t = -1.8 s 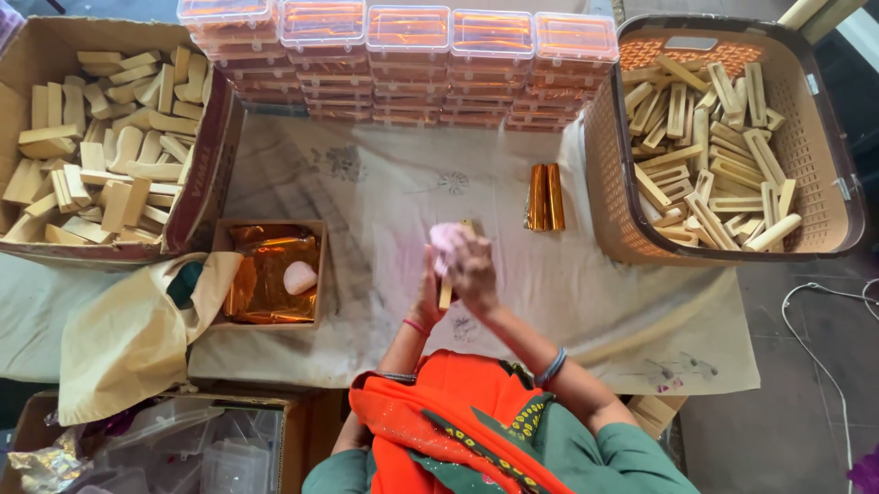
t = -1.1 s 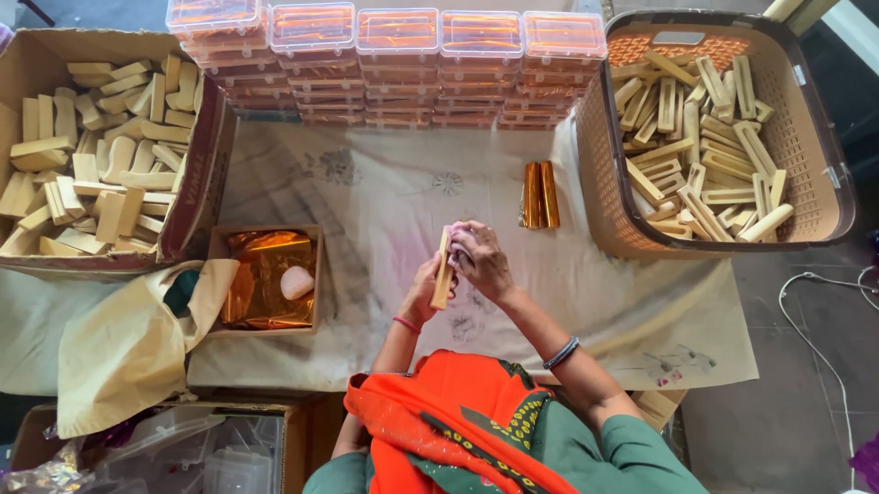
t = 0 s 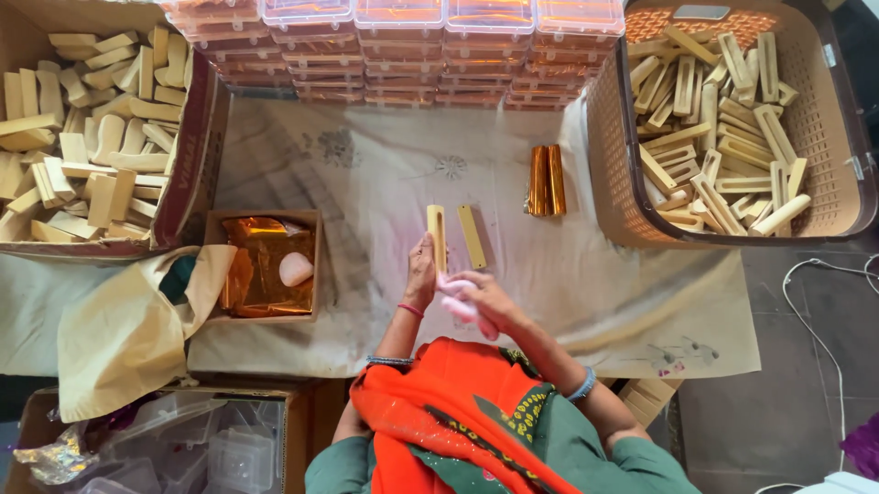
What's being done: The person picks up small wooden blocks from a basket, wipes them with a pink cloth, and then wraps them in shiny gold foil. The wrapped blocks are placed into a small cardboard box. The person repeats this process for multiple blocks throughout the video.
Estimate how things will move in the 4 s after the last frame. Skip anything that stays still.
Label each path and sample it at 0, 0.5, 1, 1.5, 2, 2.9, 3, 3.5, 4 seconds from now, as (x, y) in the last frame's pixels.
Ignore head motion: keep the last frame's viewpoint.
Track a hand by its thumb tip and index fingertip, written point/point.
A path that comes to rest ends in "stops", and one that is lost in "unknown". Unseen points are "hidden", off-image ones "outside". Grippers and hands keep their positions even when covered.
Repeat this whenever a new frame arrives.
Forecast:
pink cloth: (463, 305) (444, 224) (447, 268) (517, 304) (521, 286) (498, 232) (482, 250) (465, 235) (481, 227)
slotted wooden block: (437, 240) (449, 266) (436, 237) (400, 242) stops
slotted wooden block: (472, 236) (472, 236) (472, 236) (472, 236) (469, 222) (491, 238) (484, 237) (501, 231) (486, 273)
left hand: (424, 232)/(442, 245) (430, 244)/(457, 253) (434, 237)/(442, 254) (434, 232)/(414, 217) (457, 243)/(466, 240) (463, 242)/(475, 254) (459, 240)/(473, 248) (447, 242)/(465, 258) (467, 247)/(479, 253)
right hand: (462, 295)/(451, 281) (449, 239)/(447, 218) (443, 268)/(446, 257) (518, 296)/(523, 287) (523, 278)/(524, 273) (487, 244)/(488, 227) (477, 260)/(475, 245) (466, 253)/(462, 230) (480, 227)/(491, 210)

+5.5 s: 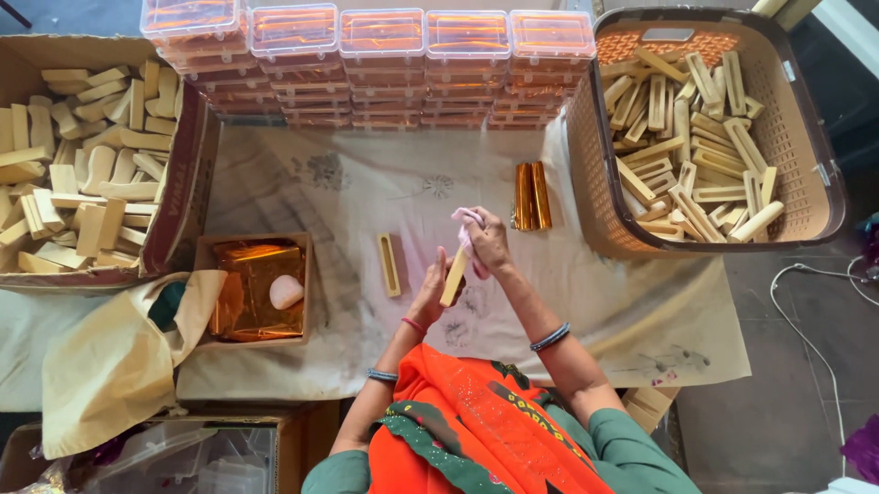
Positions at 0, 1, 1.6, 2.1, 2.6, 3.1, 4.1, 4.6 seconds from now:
pink cloth: (468, 233) (461, 285) (459, 235) (460, 256) (476, 241) (470, 254) (443, 308) (451, 258)
slotted wooden block: (455, 273) (440, 246) (454, 277) (449, 255) (455, 268) (439, 262) (431, 248) (452, 238)
left hand: (446, 250)/(467, 270) (433, 245)/(453, 254) (437, 248)/(462, 270) (441, 242)/(461, 249) (448, 252)/(463, 268) (425, 243)/(446, 255) (419, 238)/(435, 248) (445, 251)/(457, 254)
right hand: (467, 217)/(462, 211) (455, 295)/(454, 274) (458, 224)/(458, 211) (452, 257)/(456, 231) (467, 241)/(486, 213) (465, 244)/(481, 226) (444, 296)/(441, 283) (451, 261)/(460, 233)

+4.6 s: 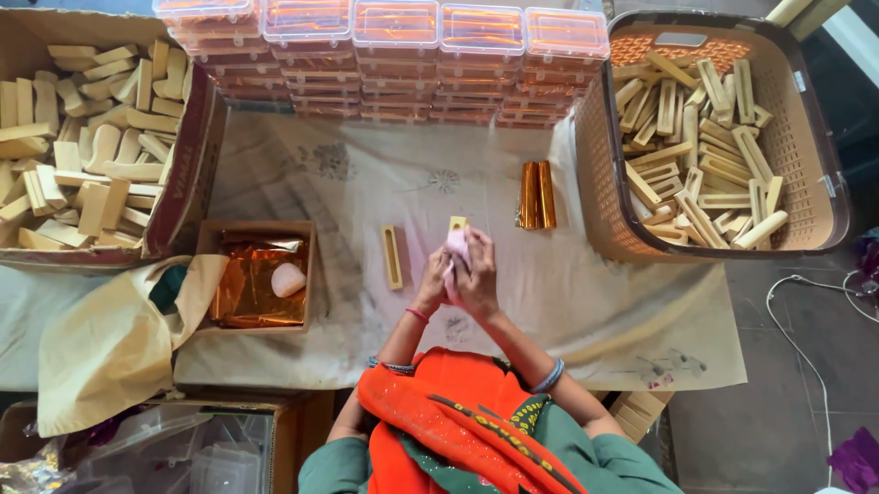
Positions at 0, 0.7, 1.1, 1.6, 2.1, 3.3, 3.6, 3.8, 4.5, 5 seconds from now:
pink cloth: (456, 252) (442, 297) (437, 273) (461, 233) hidden (569, 298) stops
slotted wooden block: (393, 258) (393, 258) (393, 258) (393, 258) (393, 258) (436, 266) (431, 269) (431, 269) (429, 271) hidden
slotted wooden block: (457, 233) (432, 241) (451, 242) (445, 276) (453, 272) (458, 262) (439, 266) (439, 266) (437, 269) (457, 245)
left hand: (449, 245)/(461, 249) (423, 234)/(435, 236) (442, 250)/(452, 246) (440, 259)/(456, 272) (448, 263)/(458, 261) (409, 266)/(398, 250) (400, 264)/(404, 255) stops
right hand: (456, 256)/(467, 228) (443, 291)/(449, 268) (441, 280)/(440, 260) (460, 230)/(456, 221) (524, 275)/(542, 250) (472, 277)/(474, 259) (451, 282)/(450, 262) (453, 283)/(451, 260) (453, 285)/(450, 261) (468, 262)/(469, 236)

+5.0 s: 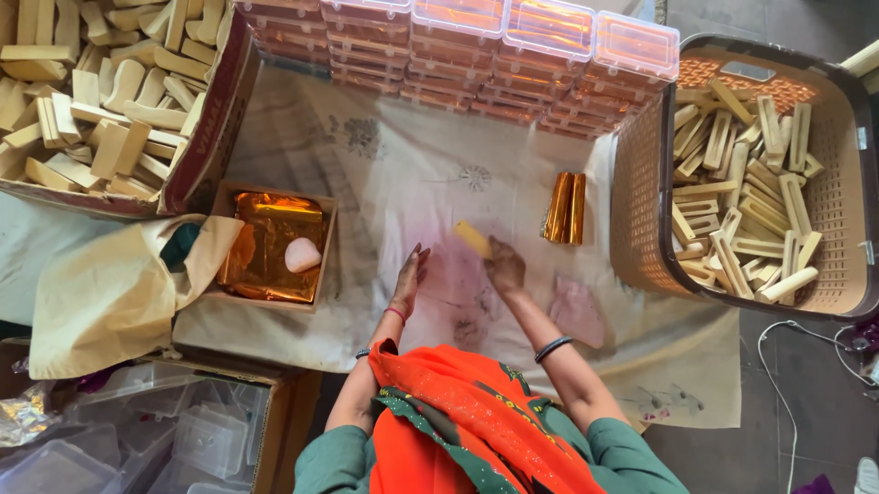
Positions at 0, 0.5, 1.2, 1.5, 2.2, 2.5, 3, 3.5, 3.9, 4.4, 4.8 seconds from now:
slotted wooden block: (475, 240) (500, 231) (509, 221) stops
gold and silver foil sheet: (275, 247) (275, 247) (275, 247) (275, 247) (275, 247) (285, 228) (277, 226) (272, 230) (254, 222) (304, 230) (424, 248)
pale pink stone: (302, 255) (302, 255) (302, 255) (302, 255) (302, 255) (302, 255) (297, 244) (290, 232) (293, 208) (309, 213) (321, 216)
left hand: (414, 253)/(418, 243) (419, 258)/(422, 247) (422, 327)/(421, 310) (295, 296)/(291, 291) (308, 216)/(278, 207) (297, 223)/(293, 223) (297, 225)/(294, 223) (287, 229)/(288, 222) (265, 233)/(263, 223) (283, 241)/(299, 229) (405, 228)/(425, 228)
right hand: (484, 260)/(490, 234) (504, 256)/(526, 215) (526, 293)/(538, 277) (533, 288)/(543, 273) (487, 276)/(502, 259) (322, 270)/(313, 243) (298, 251)/(289, 236) (290, 248)/(289, 214) (302, 216)/(289, 194) (348, 213)/(340, 192) (454, 239)/(452, 234)

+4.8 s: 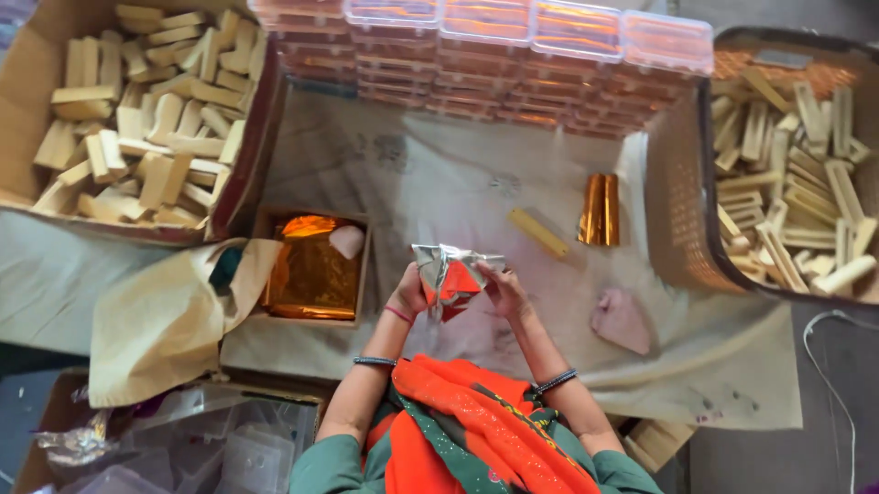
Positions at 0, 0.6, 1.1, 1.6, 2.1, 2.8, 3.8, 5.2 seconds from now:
slotted wooden block: (540, 232) (540, 232) (540, 232) (540, 232) (540, 232) (540, 232) (532, 234) (482, 241)
gold and silver foil sheet: (455, 276) (484, 266) (486, 274) (495, 277) (492, 275) (491, 272) (486, 277) (486, 277)
left hand: (433, 255)/(453, 254) (469, 261)/(469, 264) (466, 266)/(463, 269) (464, 296)/(460, 297) (456, 298)/(455, 300) (500, 278)/(502, 266) (491, 301)/(483, 252) (486, 308)/(489, 272)
right hand: (484, 264)/(481, 259) (515, 268)/(510, 273) (508, 293)/(505, 294) (517, 300)/(527, 293) (471, 273)/(478, 248) (464, 281)/(470, 248) (539, 251)/(550, 224) (498, 251)/(495, 230)

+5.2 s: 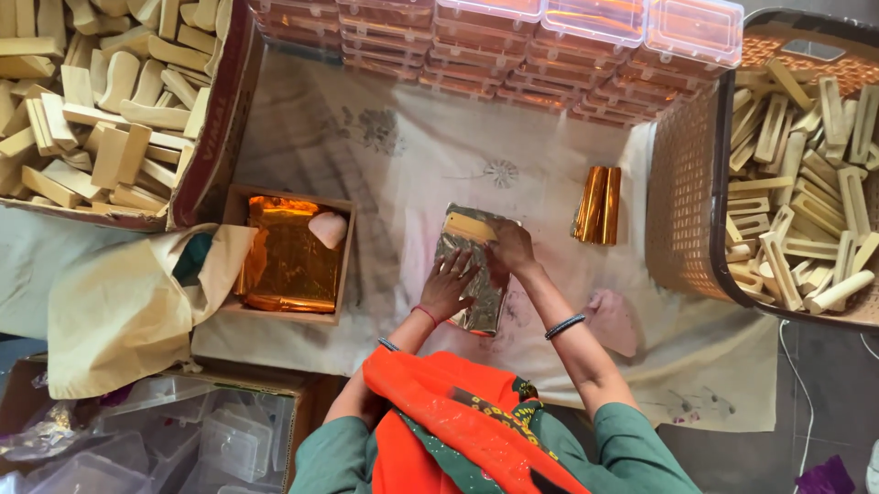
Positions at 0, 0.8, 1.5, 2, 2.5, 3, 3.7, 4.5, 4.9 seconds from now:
slotted wooden block: (472, 229) (471, 237) (471, 239) (477, 242) (477, 242) (472, 241) (479, 248) hidden hidden
left hand: (473, 302)/(479, 265) (476, 302)/(479, 263) (477, 302)/(479, 264) (474, 302)/(478, 266) (477, 302)/(479, 265) (460, 253)/(458, 233) (459, 268)/(475, 243) stops
right hand: (488, 243)/(487, 220) (483, 248)/(482, 225) (484, 253)/(482, 228) (495, 226)/(505, 207) (499, 237)/(500, 233) (495, 258)/(491, 246) (499, 258)/(503, 240) (501, 258)/(500, 252) (518, 246)/(521, 240)

